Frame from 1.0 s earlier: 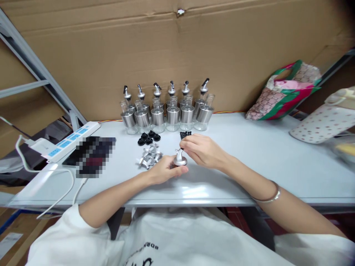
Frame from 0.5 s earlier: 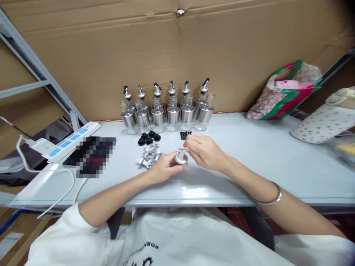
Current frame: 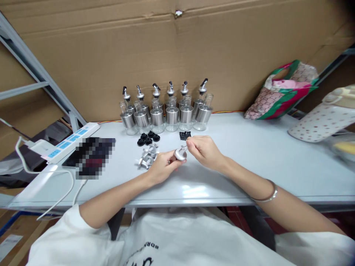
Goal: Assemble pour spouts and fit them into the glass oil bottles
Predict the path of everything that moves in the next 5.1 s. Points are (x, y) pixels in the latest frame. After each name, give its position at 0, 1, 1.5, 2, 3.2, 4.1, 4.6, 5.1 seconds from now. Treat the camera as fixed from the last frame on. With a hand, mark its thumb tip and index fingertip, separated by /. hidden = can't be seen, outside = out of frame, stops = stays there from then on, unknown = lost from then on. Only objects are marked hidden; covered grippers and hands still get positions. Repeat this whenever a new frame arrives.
silver pour spout: (180, 154) (178, 147) stops
left hand: (185, 161)/(182, 164) (183, 151)/(186, 162) stops
right hand: (186, 141)/(196, 153) (201, 139)/(199, 143) (202, 145)/(194, 148) (200, 151)/(192, 148) (193, 153)/(189, 153) (192, 151)/(189, 153) (197, 154)/(190, 150) (196, 153)/(190, 150)

